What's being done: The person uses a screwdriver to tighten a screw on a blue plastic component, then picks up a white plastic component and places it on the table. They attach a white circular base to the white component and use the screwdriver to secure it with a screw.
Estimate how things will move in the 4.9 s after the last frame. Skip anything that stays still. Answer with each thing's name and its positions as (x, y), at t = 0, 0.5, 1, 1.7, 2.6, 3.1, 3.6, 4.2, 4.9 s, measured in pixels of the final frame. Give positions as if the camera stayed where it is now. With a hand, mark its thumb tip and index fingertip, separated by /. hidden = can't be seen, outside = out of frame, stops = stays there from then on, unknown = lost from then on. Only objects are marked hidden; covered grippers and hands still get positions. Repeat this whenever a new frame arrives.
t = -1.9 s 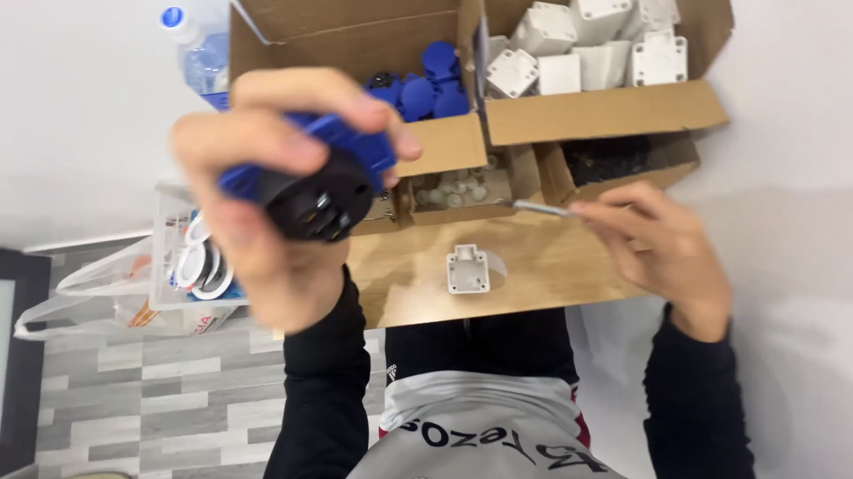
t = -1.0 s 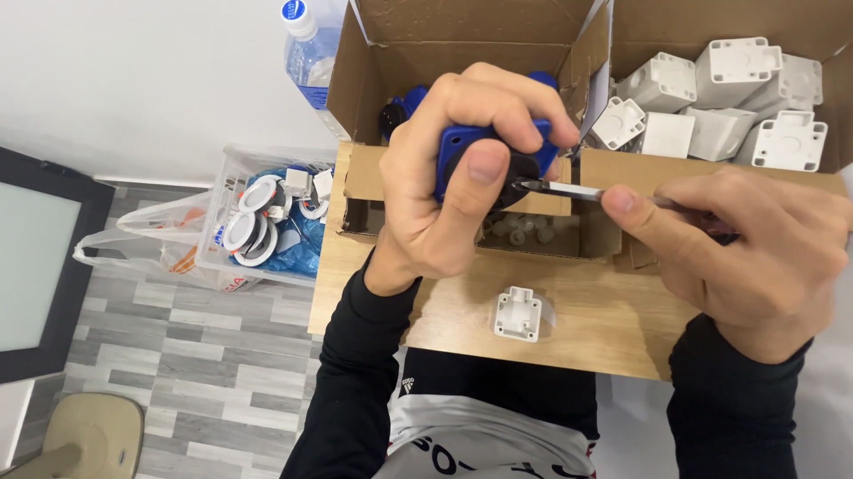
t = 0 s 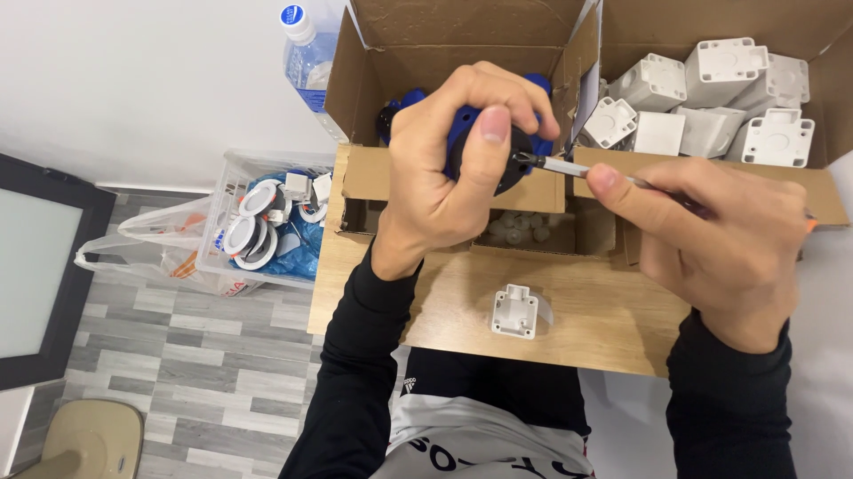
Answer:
blue and black lidded socket: (496, 149) (480, 161) (485, 161) (495, 151) (482, 159) (480, 156) (487, 157) (488, 147) (469, 122)
orange-handled screwdriver: (653, 190) (653, 203) (656, 206) (658, 199) (631, 204) (642, 205) (640, 212) (644, 204) (644, 190)
left hand: (502, 110)/(529, 125) (477, 124)/(511, 135) (479, 126)/(513, 133) (486, 96)/(526, 123) (461, 114)/(505, 128) (434, 120)/(490, 121) (444, 111)/(501, 127) (450, 86)/(504, 117) (418, 91)/(468, 89)
right hand: (685, 163)/(598, 177) (674, 166)/(580, 188) (670, 177)/(593, 190) (681, 166)/(583, 183) (613, 173)/(562, 191) (676, 172)/(580, 191) (677, 178)/(571, 202) (668, 184)/(558, 190) (635, 155)/(573, 157)

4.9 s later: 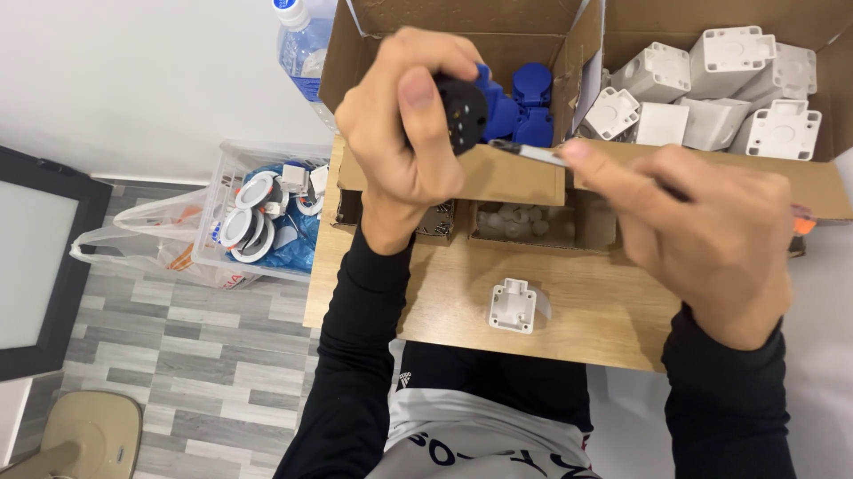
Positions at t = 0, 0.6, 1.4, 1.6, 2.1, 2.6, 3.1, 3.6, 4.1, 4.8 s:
blue and black lidded socket: (467, 109) (502, 52) (589, 122) (586, 136) (593, 148) (585, 165) (593, 190) (588, 165) (594, 164) (608, 150)
orange-handled screwdriver: (646, 182) (686, 137) (648, 186) (659, 195) (762, 194) (775, 189) (676, 269) (668, 246) (717, 254) (731, 248)
left hand: (414, 75)/(466, 75) (531, 87)/(521, 5) (578, 98)/(620, 77) (564, 87)/(617, 81) (571, 83)/(606, 127) (569, 98)/(595, 155) (584, 164)/(628, 134) (590, 191)/(616, 117) (613, 201)/(627, 123) (603, 195)/(629, 108)
right hand: (638, 145)/(575, 147) (682, 117)/(678, 101) (568, 150)/(626, 86) (575, 149)/(620, 101) (700, 192)/(643, 117) (715, 176)/(635, 141) (565, 219)/(638, 171) (574, 193)/(636, 170) (625, 194)/(658, 109) (663, 173)/(679, 99)

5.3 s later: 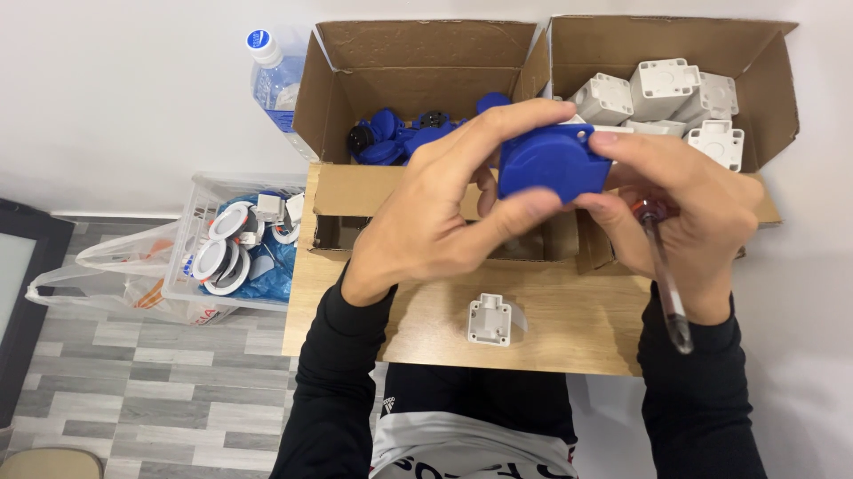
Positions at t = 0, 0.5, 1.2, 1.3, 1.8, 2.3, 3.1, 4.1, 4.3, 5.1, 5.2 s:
blue and black lidded socket: (553, 164) (560, 155) (553, 159) (553, 157) (551, 163) (442, 112) (401, 57) (376, 92) (376, 87) (425, 77) (425, 73)
orange-handled screwdriver: (657, 249) (682, 231) (689, 234) (677, 224) (684, 245) (604, 244) (549, 296) (506, 312) (499, 314) (561, 312) (563, 313)
white plastic housing: (489, 321) (489, 321) (489, 321) (489, 321) (489, 321) (489, 321) (489, 321) (478, 326) (477, 326) (518, 288) (522, 287)
left hand: (551, 200)/(564, 111) (556, 187)/(587, 167) (540, 176)/(585, 153) (514, 176)/(587, 162) (535, 193)/(586, 153) (518, 147)/(443, 60) (425, 81)/outside (401, 77)/(374, 53) (443, 92)/(353, 69) (441, 98)/(446, 53) (440, 94)/(435, 39)
right hand: (582, 193)/(605, 140) (606, 166)/(601, 128) (629, 173)/(614, 112) (615, 175)/(603, 119) (592, 171)/(601, 146) (529, 207)/(540, 164) (549, 297)/(500, 265) (495, 352)/(478, 305) (501, 336)/(487, 316) (544, 333)/(510, 277) (548, 328)/(513, 278)

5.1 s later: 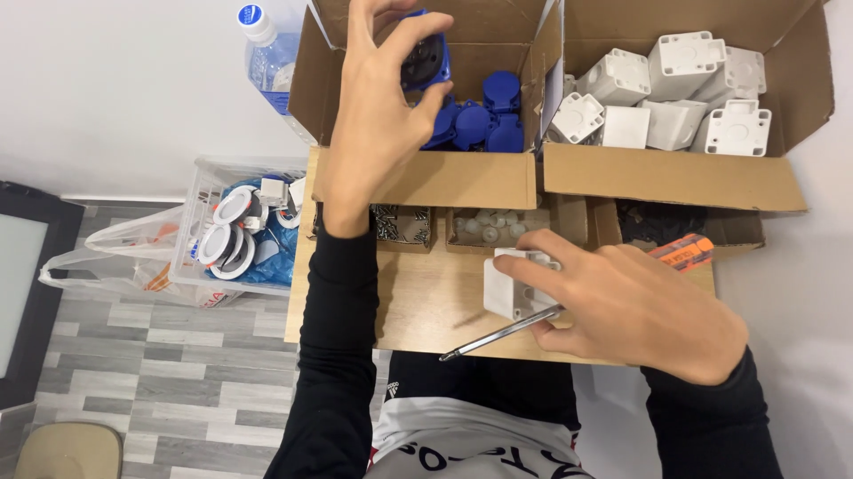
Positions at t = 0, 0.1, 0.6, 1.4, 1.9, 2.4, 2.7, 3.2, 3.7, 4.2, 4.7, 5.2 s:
blue and black lidded socket: (422, 56) (423, 52) (466, 87) stops
orange-handled screwdriver: (566, 306) (568, 307) (608, 300) (680, 302) (681, 297) (693, 286) (691, 281) (688, 280) (689, 292) (684, 286) (666, 271) (735, 225)
white plastic housing: (520, 285) (524, 284) (547, 265) (670, 239) (664, 238) (668, 228) hidden hidden (647, 220) hidden (652, 195) (688, 148)
left hand: (442, 78)/(447, 28) (441, 74)/(435, 12) (508, 112)/(499, 58) (567, 259)/(624, 127) (540, 255)/(602, 115) (586, 263)/(565, 143) (582, 243)/(569, 163) (574, 248)/(543, 172) (569, 242)/(586, 130) (579, 267)/(568, 161) (568, 236)/(578, 104) (585, 177)/(614, 150)
right hand: (548, 326)/(513, 268) (552, 322)/(517, 270) (570, 312)/(538, 237) (565, 269)/(651, 197) (572, 264)/(664, 202) (596, 230)/(676, 186) (605, 241)/(673, 190) (614, 217)/(682, 198) (616, 228)/(699, 194) (614, 236)/(683, 158) (573, 238)/(641, 125) (652, 212)/(654, 78)

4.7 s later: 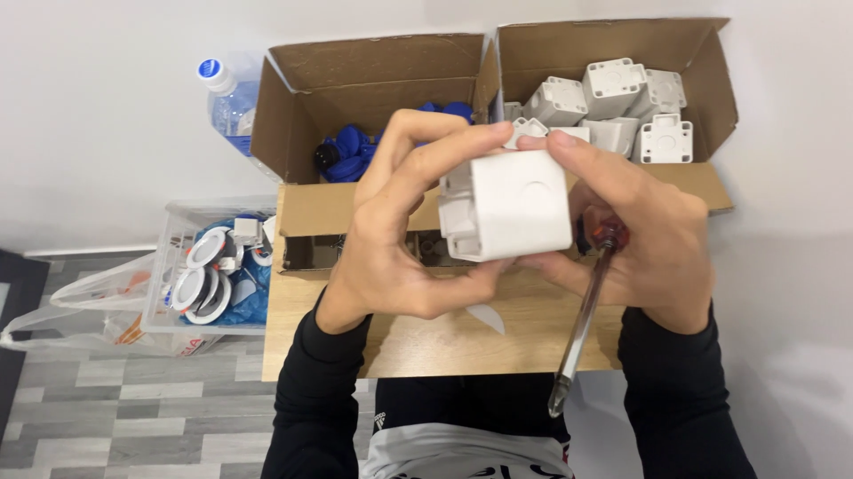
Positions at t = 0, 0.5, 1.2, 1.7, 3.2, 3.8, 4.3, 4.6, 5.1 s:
orange-handled screwdriver: (600, 270) (651, 223) (666, 209) (643, 124) hidden (524, 342) (559, 310) (536, 304) (526, 305)
white plastic housing: (507, 205) (529, 169) (527, 137) (578, 84) hidden hidden hidden hidden hidden
assembled white socket box with blue lid: hidden hidden hidden hidden hidden (239, 258) (284, 229) (293, 226) (263, 245)
left hand: (509, 247)/(495, 131) (515, 193)/(531, 168) (508, 179)/(491, 86) (502, 152)/(465, 57) (317, 259)/(287, 226) (219, 242)/(210, 237) (295, 227)/(268, 217) (308, 224)/(280, 216) (270, 254)/(241, 240)
right hand: (519, 248)/(559, 144) (579, 218)/(570, 103) (550, 208)/(568, 106) (578, 114)/(610, 50) (532, 107)/(553, 66) (516, 333)/(492, 326) (542, 297)/(532, 296) (535, 295)/(513, 295) (516, 300)/(503, 298)

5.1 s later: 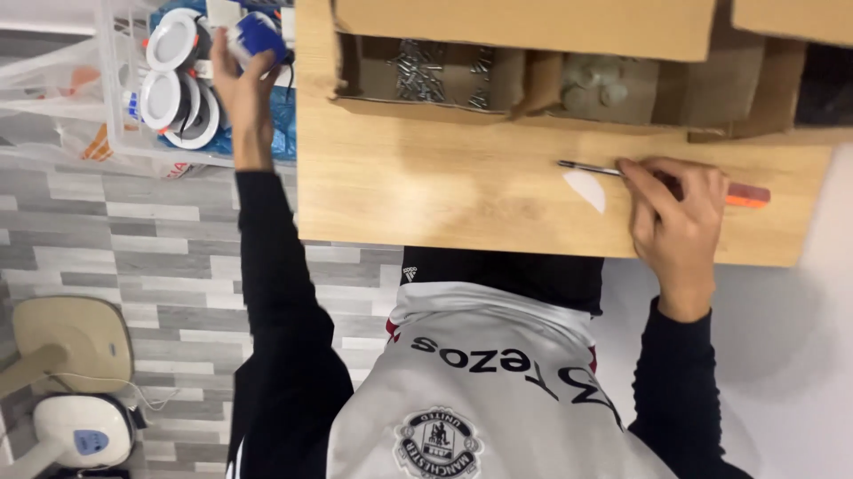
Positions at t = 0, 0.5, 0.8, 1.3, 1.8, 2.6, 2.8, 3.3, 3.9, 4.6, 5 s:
orange-handled screwdriver: (662, 181) (677, 190) (685, 194) stops
assembled white socket box with blue lid: (256, 40) (345, 190) (490, 204) (498, 205) (498, 205) (524, 207) (546, 215) stops
left hand: (269, 54)/(221, 26) (418, 231)/(302, 182) (534, 248)/(472, 201) (361, 237)/(345, 246) (206, 304)/(229, 335) (538, 233)/(552, 209) (567, 236)/(579, 216) (589, 256)/(586, 208) (594, 245)/(593, 212) (596, 264)/(619, 228) (580, 243)/(606, 227)
right hand: (636, 169)/(621, 164) (650, 186)/(640, 174) (682, 235)/(693, 234) (786, 290)/(779, 352) (777, 311)/(773, 372) (567, 259)/(602, 214) (559, 251)/(585, 203) (551, 250)/(580, 205) (556, 250)/(585, 205) (556, 253)/(591, 209) (561, 253)/(595, 210)

